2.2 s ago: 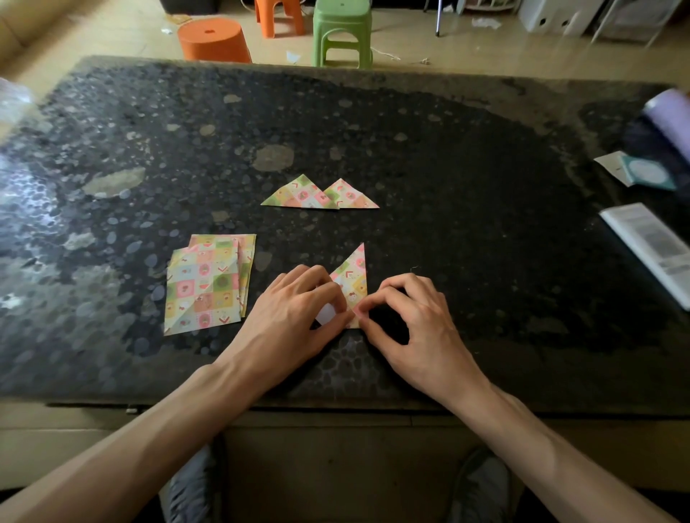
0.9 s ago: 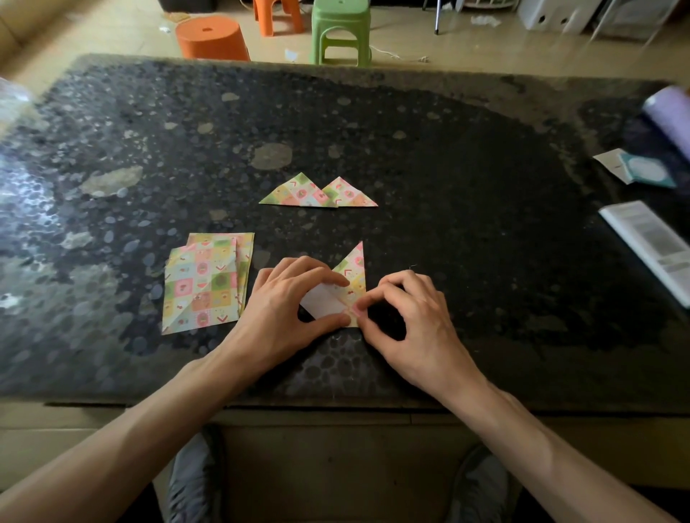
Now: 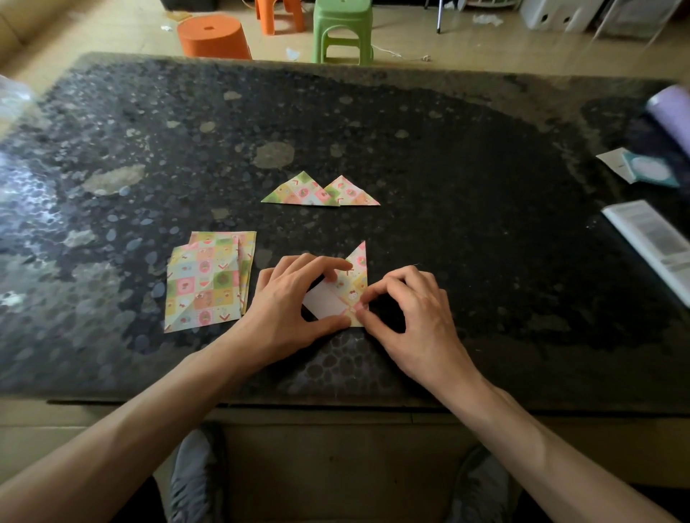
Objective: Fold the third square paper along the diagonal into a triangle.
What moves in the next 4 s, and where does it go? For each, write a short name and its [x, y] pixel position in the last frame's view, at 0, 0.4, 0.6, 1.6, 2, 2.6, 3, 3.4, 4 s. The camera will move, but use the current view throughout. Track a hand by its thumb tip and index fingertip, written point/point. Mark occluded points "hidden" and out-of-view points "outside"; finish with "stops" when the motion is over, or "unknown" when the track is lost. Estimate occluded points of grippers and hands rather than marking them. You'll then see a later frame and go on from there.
left hand: [350, 318]/[347, 265] [346, 311]/[348, 264] [348, 314]/[352, 270] [346, 311]/[348, 270] [347, 311]/[349, 272] [347, 313]/[349, 271] [348, 313]/[348, 271] [350, 317]/[349, 270] [337, 317]/[347, 264]
right hand: [357, 310]/[366, 302] [358, 309]/[365, 301] [357, 311]/[363, 301] [359, 313]/[363, 301] [356, 315]/[364, 301] [355, 307]/[365, 301] [354, 313]/[363, 302] [344, 318]/[363, 302] [359, 313]/[361, 301]

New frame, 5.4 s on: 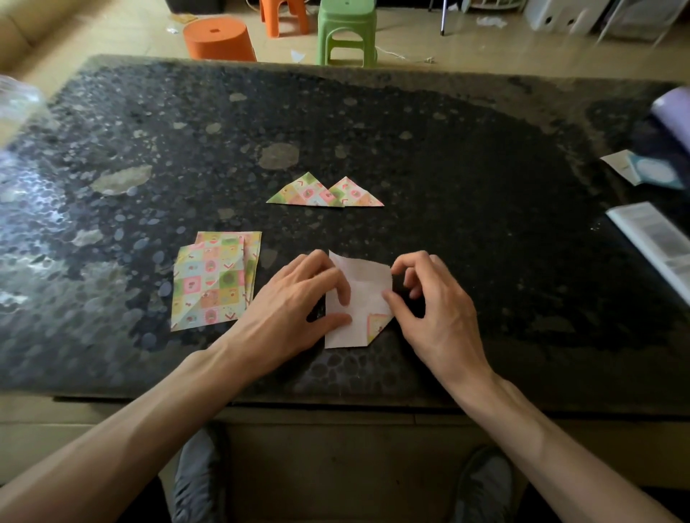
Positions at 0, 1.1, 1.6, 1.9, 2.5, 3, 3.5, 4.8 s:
pastel patterned origami paper with white back: [359, 301] [357, 303] [359, 286] stops
left hand: [349, 319]/[345, 293] [353, 361]/[369, 293] [350, 300]/[345, 306] [361, 297]/[351, 301] [363, 302]/[340, 314] [360, 294]/[330, 302] [358, 295]/[323, 303] [355, 296]/[322, 281]
right hand: [386, 294]/[393, 275] [379, 332]/[377, 318] [387, 314]/[387, 311] [386, 310]/[395, 308] [385, 307]/[392, 307] [384, 307]/[393, 310] stops

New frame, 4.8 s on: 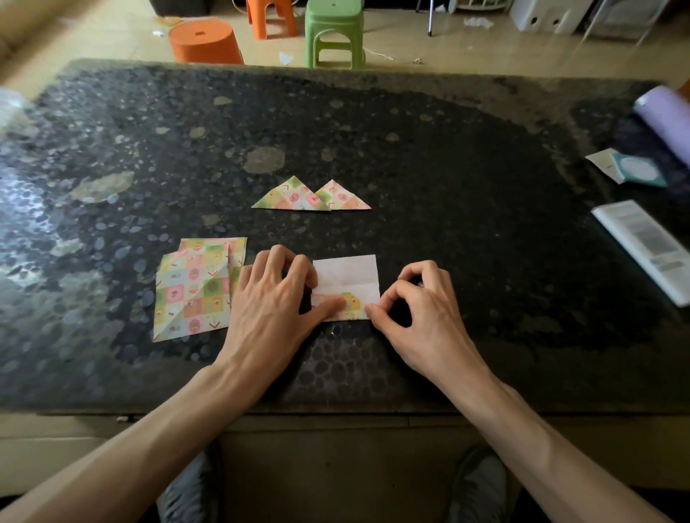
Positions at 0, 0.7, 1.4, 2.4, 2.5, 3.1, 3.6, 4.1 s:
left hand: [342, 301]/[308, 286] [335, 304]/[333, 286] [339, 308]/[349, 297] [332, 314]/[360, 305] [332, 314]/[361, 307] [361, 307]/[358, 302] stops
right hand: [368, 309]/[383, 312] [367, 309]/[382, 312] [367, 309]/[379, 304] [367, 308]/[380, 304] [367, 308]/[380, 304] [366, 309]/[379, 304] [377, 312]/[381, 305] [368, 309]/[377, 293]

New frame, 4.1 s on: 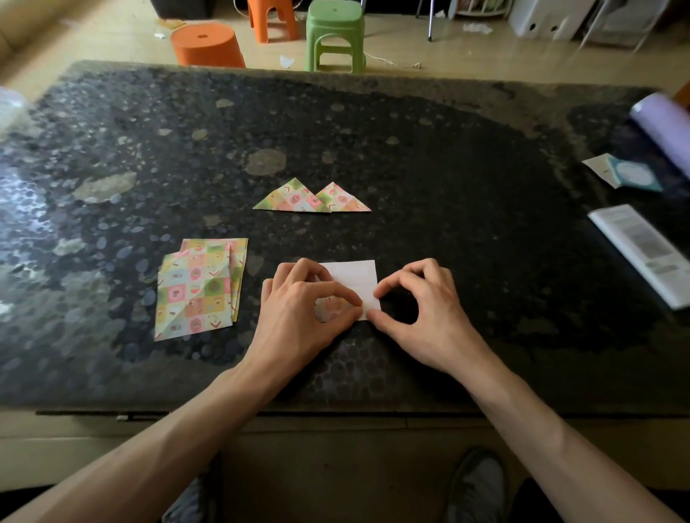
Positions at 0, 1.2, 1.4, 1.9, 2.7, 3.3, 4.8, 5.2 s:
pastel patterned origami paper with white back: [348, 289] [346, 290] [346, 290] [344, 290] [346, 290] [346, 291] [359, 301] [357, 301]
left hand: [361, 310]/[358, 302] [343, 308]/[351, 301] [340, 311]/[349, 299] [324, 315]/[336, 296] [320, 315]/[331, 293] [320, 317]/[334, 295] [326, 320]/[340, 313] [330, 317]/[329, 315]
right hand: [367, 310]/[377, 294] [342, 316]/[377, 296] [338, 316]/[374, 296] [323, 317]/[372, 294] [373, 314]/[371, 287] [361, 282]/[353, 249] [361, 326]/[352, 315] [355, 319]/[352, 314]

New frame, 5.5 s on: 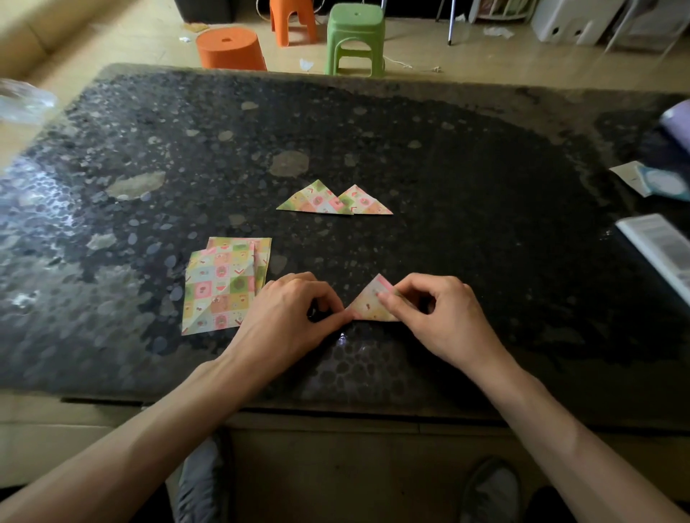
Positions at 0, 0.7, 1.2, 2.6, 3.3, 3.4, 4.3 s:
left hand: [356, 313]/[337, 315] [353, 308]/[333, 314] [357, 305]/[336, 310] [367, 300]/[338, 311] [368, 301]/[338, 310] [368, 301]/[338, 310] [316, 302]/[334, 301]
right hand: [383, 294]/[386, 303] [382, 300]/[393, 301] [384, 293]/[396, 287] [382, 288]/[391, 274] stops

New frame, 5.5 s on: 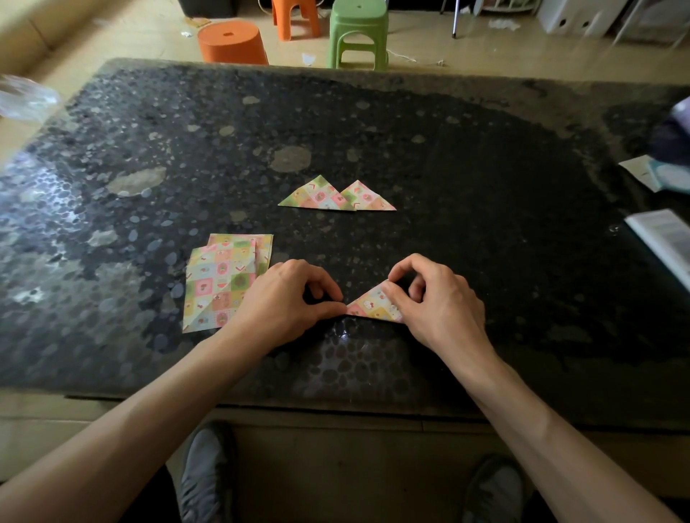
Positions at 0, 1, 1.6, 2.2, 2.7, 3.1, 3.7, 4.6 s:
left hand: [347, 305]/[339, 299] [347, 307]/[338, 304] [350, 308]/[337, 305] [353, 308]/[337, 304] [350, 308]/[337, 304] [359, 304]/[337, 302] [375, 307]/[375, 301] [387, 311]/[371, 299]
right hand: [385, 282]/[395, 275] [387, 281]/[396, 275] [382, 289]/[380, 285] [349, 303]/[375, 300] [350, 309]/[379, 299] [353, 308]/[385, 297] [370, 308]/[400, 295] [404, 318]/[423, 299]

